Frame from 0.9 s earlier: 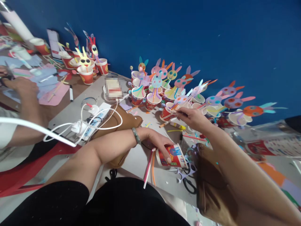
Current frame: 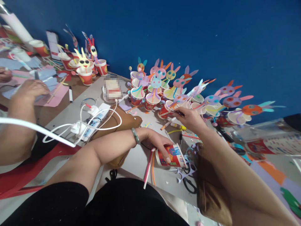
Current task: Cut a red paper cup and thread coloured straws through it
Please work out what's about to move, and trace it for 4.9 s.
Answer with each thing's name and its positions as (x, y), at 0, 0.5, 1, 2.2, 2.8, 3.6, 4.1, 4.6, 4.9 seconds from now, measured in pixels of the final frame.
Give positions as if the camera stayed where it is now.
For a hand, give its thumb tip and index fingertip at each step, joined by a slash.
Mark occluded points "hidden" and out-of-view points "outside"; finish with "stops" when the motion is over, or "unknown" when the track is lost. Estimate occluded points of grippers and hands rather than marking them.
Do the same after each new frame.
red paper cup: (171, 156) (171, 156) (171, 157) (171, 156) (171, 156) (178, 125) (180, 127) (178, 123) (178, 124)
small black snips: hidden hidden (168, 128) (178, 113) (198, 113) (209, 138) (191, 146) (175, 145) (179, 145)
left hand: (165, 163)/(174, 160) (164, 164)/(174, 159) (165, 164)/(174, 160) (170, 165)/(173, 162) (165, 164)/(174, 160) (181, 126)/(180, 127) (184, 136)/(182, 128) (180, 126)/(181, 127) (178, 123)/(179, 130)
right hand: (173, 112)/(172, 113) (178, 117)/(177, 116) (170, 128)/(167, 125) (172, 112)/(170, 109) (195, 115)/(189, 110) (198, 130)/(194, 134) (179, 142)/(185, 142) (177, 149)/(174, 156) (178, 147)/(174, 150)

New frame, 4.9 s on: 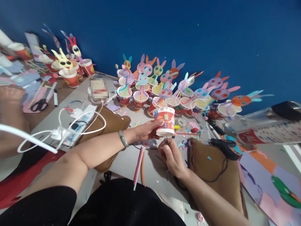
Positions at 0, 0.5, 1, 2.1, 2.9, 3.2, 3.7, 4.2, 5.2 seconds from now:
small black snips: (166, 142) (167, 138) (167, 136) (167, 136) (180, 143) (178, 143) (170, 141) (172, 137) (168, 138)
left hand: (163, 120)/(168, 127) (167, 119)/(167, 129) (167, 115)/(165, 129) (166, 115)/(165, 126) (171, 131)/(167, 130) (171, 128)/(165, 131) (164, 118)/(162, 125) stops
right hand: (165, 145)/(162, 148) (166, 139)/(164, 146) (165, 138)/(165, 144) (165, 137)/(164, 144) (172, 139)/(176, 139) (170, 138)/(174, 138) (166, 144)/(162, 144) (172, 138)/(165, 142) (168, 139)/(165, 147)

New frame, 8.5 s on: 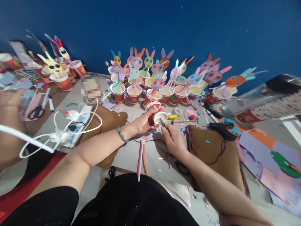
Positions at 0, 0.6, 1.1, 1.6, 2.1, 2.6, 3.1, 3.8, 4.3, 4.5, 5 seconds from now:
left hand: (160, 108)/(159, 115) (160, 108)/(159, 115) (161, 107)/(159, 116) (161, 108)/(158, 116) (163, 110)/(158, 117) (163, 114)/(155, 118) stops

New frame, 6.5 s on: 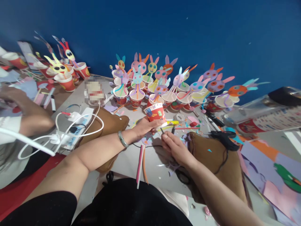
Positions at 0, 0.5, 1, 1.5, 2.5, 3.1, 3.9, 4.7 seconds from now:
left hand: (166, 120)/(159, 123) (166, 120)/(160, 123) (166, 120)/(159, 124) (166, 119)/(160, 124) (163, 112)/(162, 124) (165, 118)/(162, 123) (167, 120)/(160, 125) (166, 121)/(160, 125)

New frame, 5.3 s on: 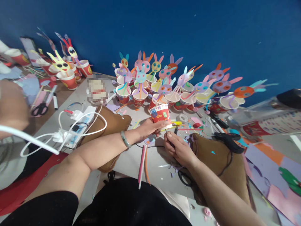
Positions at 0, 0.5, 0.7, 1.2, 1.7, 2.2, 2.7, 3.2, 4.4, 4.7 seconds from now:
left hand: (170, 121)/(164, 126) (171, 122)/(165, 126) (170, 121)/(165, 126) (171, 122)/(166, 126) (171, 122)/(166, 126) (171, 123)/(168, 126) (172, 123)/(167, 126) (171, 123)/(167, 126) (173, 125)/(169, 125) (173, 127)/(168, 124)

